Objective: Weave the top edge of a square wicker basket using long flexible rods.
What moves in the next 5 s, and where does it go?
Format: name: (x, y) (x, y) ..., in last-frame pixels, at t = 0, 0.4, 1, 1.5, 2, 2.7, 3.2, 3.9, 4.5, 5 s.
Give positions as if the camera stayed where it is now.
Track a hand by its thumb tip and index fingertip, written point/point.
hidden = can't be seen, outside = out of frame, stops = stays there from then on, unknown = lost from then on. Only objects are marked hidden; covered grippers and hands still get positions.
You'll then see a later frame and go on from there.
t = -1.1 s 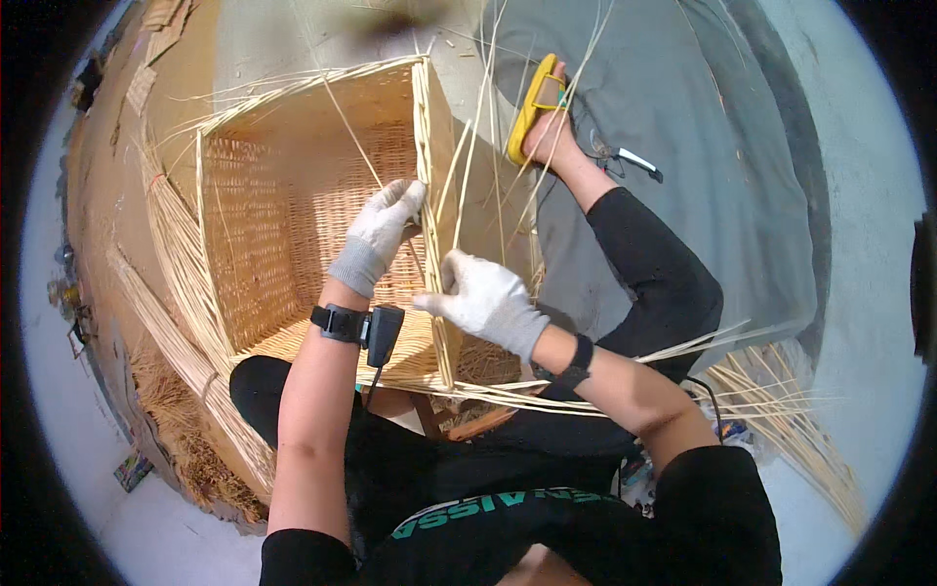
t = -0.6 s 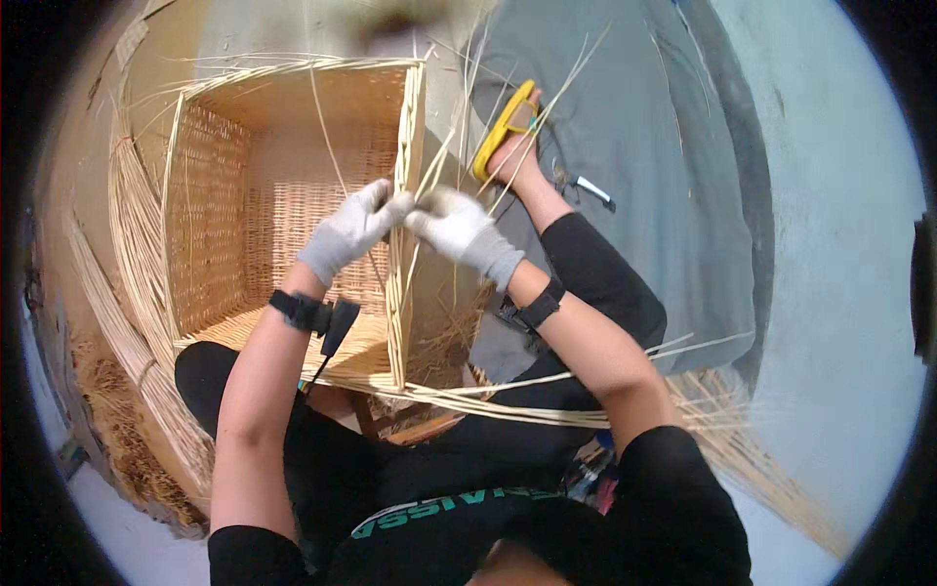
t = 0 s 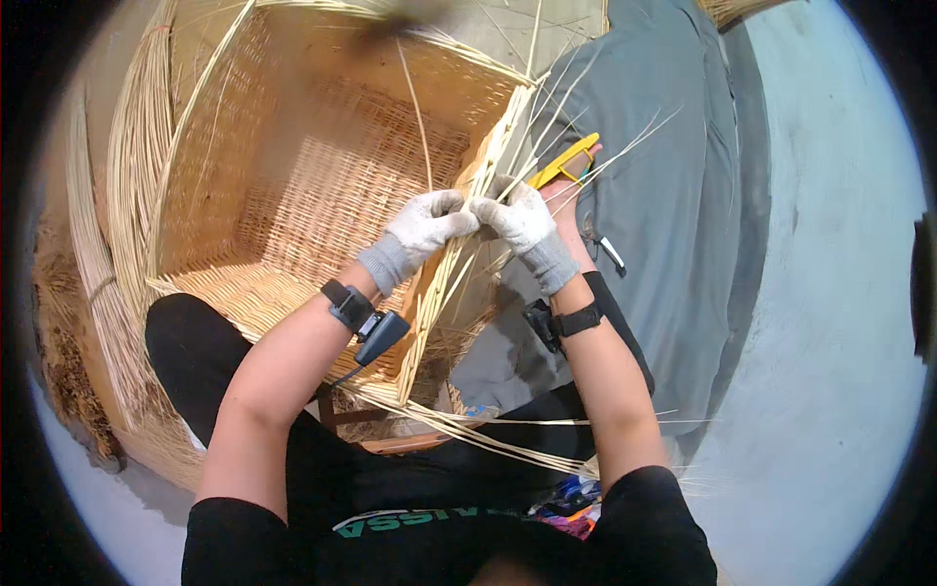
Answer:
square wicker basket: (331, 198) (330, 206) (344, 192) (336, 200) (341, 205) (346, 200) (359, 181) (359, 177) (356, 177) (345, 174)
thin flexible wicker rod: (493, 173) (490, 172) (480, 145) (486, 152) (503, 162) (500, 155) (466, 151) (448, 152) hidden hidden
left hand: (471, 218)/(479, 212) (472, 223)/(464, 220) (485, 191)/(480, 141) (493, 173)/(482, 124) (502, 177)/(488, 168) (500, 157)/(501, 153) (473, 140)/(465, 136) (456, 145)/(451, 146) (457, 139)/(456, 147) (460, 148)/(454, 163)
right hand: (473, 201)/(476, 200) (485, 185)/(487, 189) (495, 139)/(490, 121) (499, 155)/(501, 134) (528, 170)/(537, 165) (504, 157)/(501, 157) (459, 145)/(474, 134) (455, 149)/(472, 135) (451, 174)/(478, 143) (432, 247)/(467, 220)

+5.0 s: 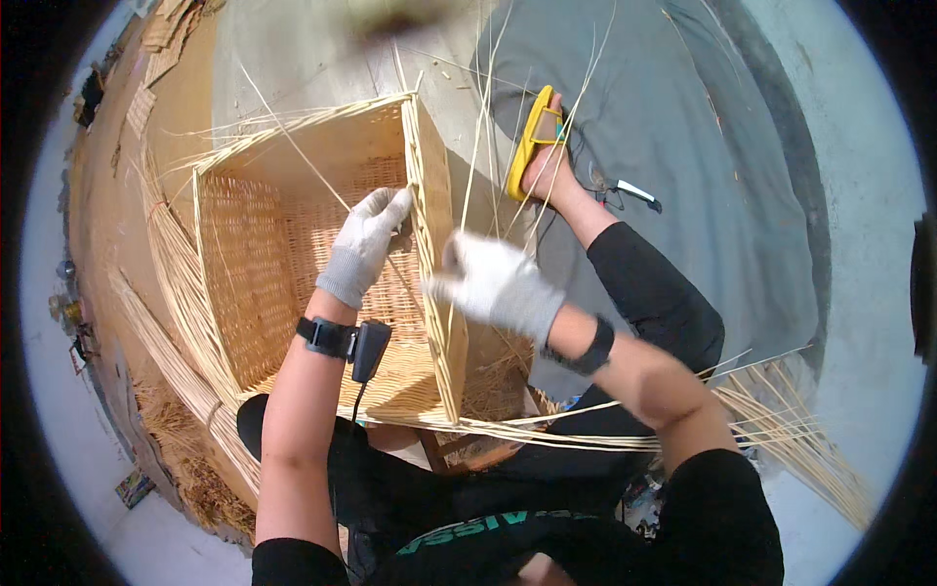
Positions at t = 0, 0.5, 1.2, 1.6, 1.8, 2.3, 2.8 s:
square wicker basket: (325, 261) (333, 267) (320, 290) (329, 294) (322, 337) stops
left hand: (410, 187)/(418, 199) (423, 172)/(429, 178) (421, 188)/(421, 180) (446, 223)/(416, 175) (379, 261)/(370, 218) (277, 409)/(311, 360) (258, 383)/(294, 358)
right hand: (427, 282)/(458, 241) (418, 305)/(438, 263) (452, 277)/(484, 266) (431, 325)/(456, 296) (512, 292)/(509, 272) (298, 419)/(296, 393) (321, 499)/(282, 468)

